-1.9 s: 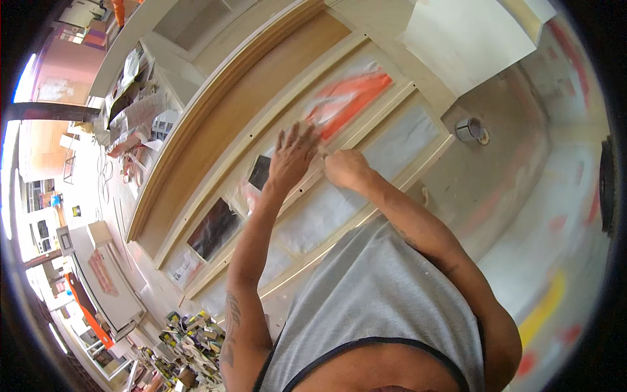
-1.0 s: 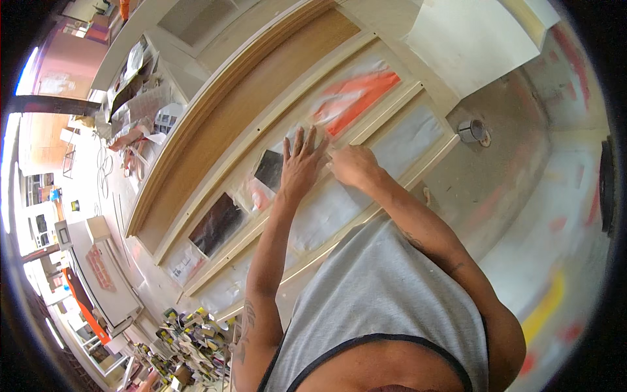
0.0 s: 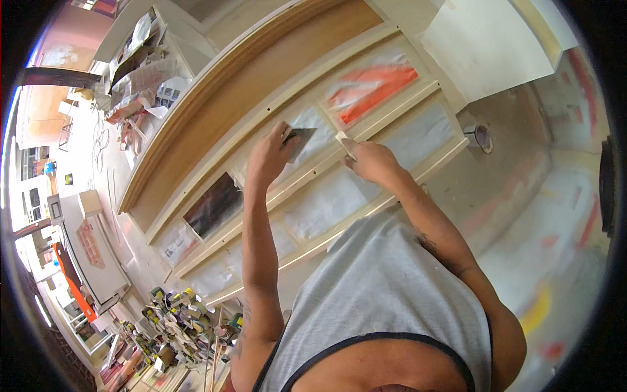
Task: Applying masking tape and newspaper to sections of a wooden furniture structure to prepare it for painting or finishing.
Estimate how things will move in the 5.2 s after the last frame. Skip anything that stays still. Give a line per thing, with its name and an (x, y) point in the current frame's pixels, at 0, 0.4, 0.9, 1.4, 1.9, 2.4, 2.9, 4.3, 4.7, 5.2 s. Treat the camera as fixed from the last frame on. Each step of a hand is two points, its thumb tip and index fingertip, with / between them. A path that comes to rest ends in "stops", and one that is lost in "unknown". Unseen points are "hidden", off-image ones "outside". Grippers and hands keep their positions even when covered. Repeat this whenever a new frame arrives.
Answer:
roll of masking tape: (350, 150) (359, 156) (361, 156) (362, 155) (302, 199) (405, 166) (406, 140) (404, 246) (398, 248) (346, 174)
flat metal scraper blade: (298, 141) (328, 129) (329, 128) (332, 128) (332, 128) (286, 142) (278, 146) stops
left hand: (300, 140)/(288, 132) (330, 123)/(324, 115) (332, 122)/(326, 114) (334, 122)/(329, 111) (330, 123)/(326, 113) (286, 141)/(277, 122) (333, 131)/(316, 113) (381, 243)/(392, 233) (378, 240)/(384, 232) (353, 258)/(351, 252)
right hand: (345, 161)/(349, 143) (352, 166)/(364, 135) (352, 163)/(361, 146) (349, 159)/(354, 150) (309, 221)/(314, 210) (402, 169)/(403, 172) (401, 160)/(402, 150) (417, 256)/(412, 254) (415, 260)/(407, 260) (346, 191)/(342, 180)

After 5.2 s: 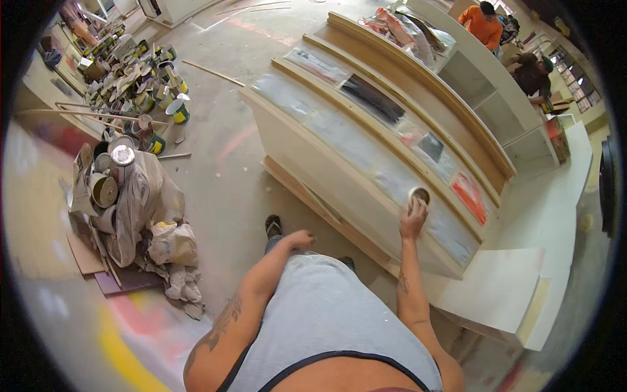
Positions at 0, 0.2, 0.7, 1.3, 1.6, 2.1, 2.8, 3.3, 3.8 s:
left hand: (314, 242)/(313, 239) (276, 164)/(276, 170) (261, 105)/(250, 115) (258, 109)/(250, 121) (260, 105)/(248, 120) (254, 109)/(247, 119) (249, 111)/(244, 120) (250, 111)/(243, 120) (255, 104)/(242, 118)
right hand: (405, 203)/(412, 197) (423, 205)/(434, 203) (434, 211)/(437, 214) (433, 217)/(437, 219) (432, 215)/(437, 218) (431, 215)/(435, 216) (429, 212)/(434, 214) stops

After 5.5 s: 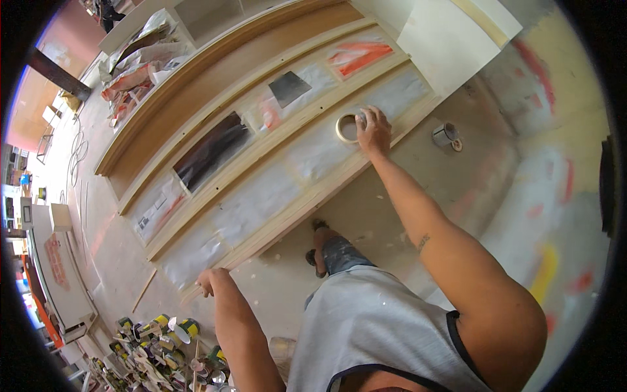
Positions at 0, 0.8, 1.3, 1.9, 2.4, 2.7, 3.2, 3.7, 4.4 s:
bundle of paint-stained newspaper: (145, 67) (145, 67) (145, 67) (145, 67) (145, 67) (145, 67) (145, 67) (145, 67) (122, 74)
right hand: (356, 116)/(362, 108) (361, 112)/(366, 105) (358, 191)/(366, 185) (292, 269)/(297, 264) (183, 270)/(191, 268) (137, 271)/(141, 268) (136, 164)/(145, 148) (120, 176)/(126, 162) (137, 188)/(148, 185)

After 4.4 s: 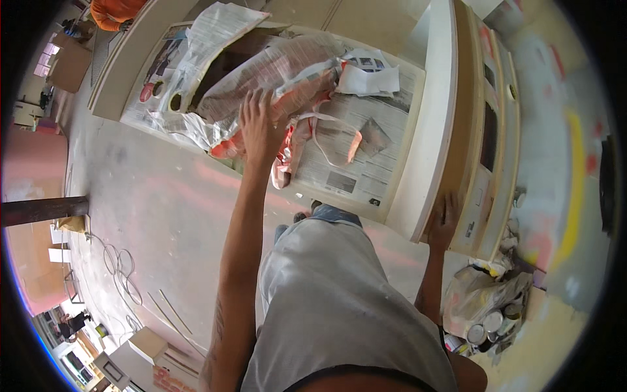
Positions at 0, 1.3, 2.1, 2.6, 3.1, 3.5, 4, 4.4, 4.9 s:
bundle of paint-stained newspaper: (257, 90) (197, 71) (198, 78) (244, 80) (260, 103) (264, 101) (255, 103) (245, 106) (245, 110)
left hand: (279, 117)/(268, 104) (95, 36)/(100, 32) (87, 41)/(92, 36) (308, 148)/(316, 125) (213, 90)/(209, 80) (201, 87)/(196, 73) (153, 100)/(154, 99) (151, 132)/(156, 127) (152, 135)/(155, 132)
right hand: (441, 208)/(449, 196) (249, 136)/(253, 130) (289, 134)/(293, 120) (376, 76)/(335, 67) (388, 148)/(373, 143) (383, 160)/(381, 149) (395, 185)/(401, 170) (409, 169)/(417, 148) (376, 101)/(381, 89)

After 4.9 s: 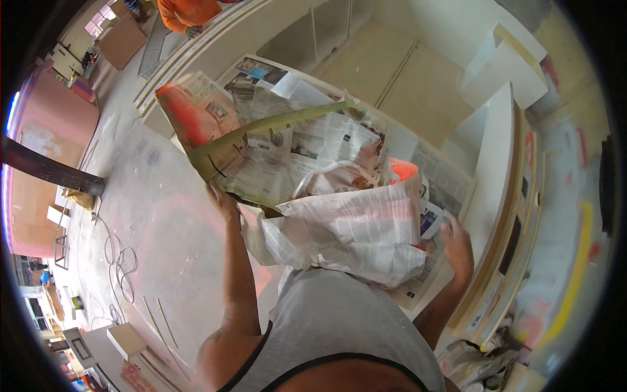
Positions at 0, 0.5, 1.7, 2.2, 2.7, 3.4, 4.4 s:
bundle of paint-stained newspaper: (309, 181) (390, 109) (389, 219) (397, 217) (402, 240) (429, 259) (391, 202)
white paper sheet with a dark painted side: hidden hidden (416, 148) (407, 140) (395, 128) (285, 76) (206, 182)
left hand: (212, 182)/(213, 177) (353, 202)/(360, 177) (369, 287)/(376, 273) (390, 167)/(388, 153) (364, 204)/(365, 187) (325, 190)/(319, 182) (245, 208)/(241, 190)
right hand: (441, 225)/(445, 212) (383, 136)/(370, 129) (460, 209)/(467, 190) (418, 174)/(413, 164) (438, 170)/(433, 160) (325, 223)/(313, 211) (431, 169)/(434, 152)

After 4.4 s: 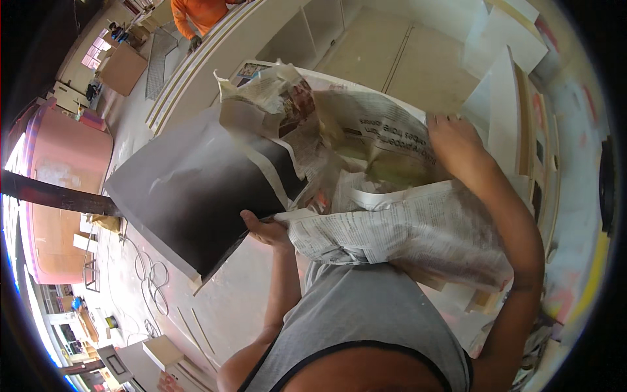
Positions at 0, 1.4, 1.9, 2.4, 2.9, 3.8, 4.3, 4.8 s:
bundle of paint-stained newspaper: (382, 186) (313, 196) (319, 218) (324, 221) (322, 219) (318, 219) (319, 220) (305, 198)
white paper sheet with a dark painted side: (201, 191) (392, 173) (396, 174) (400, 194) (390, 198) (394, 212) (385, 204) (385, 177)
left hand: (238, 210)/(236, 193) (341, 230)/(352, 199) (294, 132)/(309, 72) (303, 131)/(297, 103) (294, 157)/(305, 140) (296, 182)/(311, 160) (293, 164)/(302, 156) (254, 141)/(250, 132)
right hand: (424, 145)/(424, 126) (328, 138)/(330, 113) (373, 140)/(356, 120) (333, 138)/(341, 128) (335, 149)/(339, 147) (335, 175)/(341, 169) (344, 167)/(340, 159) (375, 127)/(383, 121)

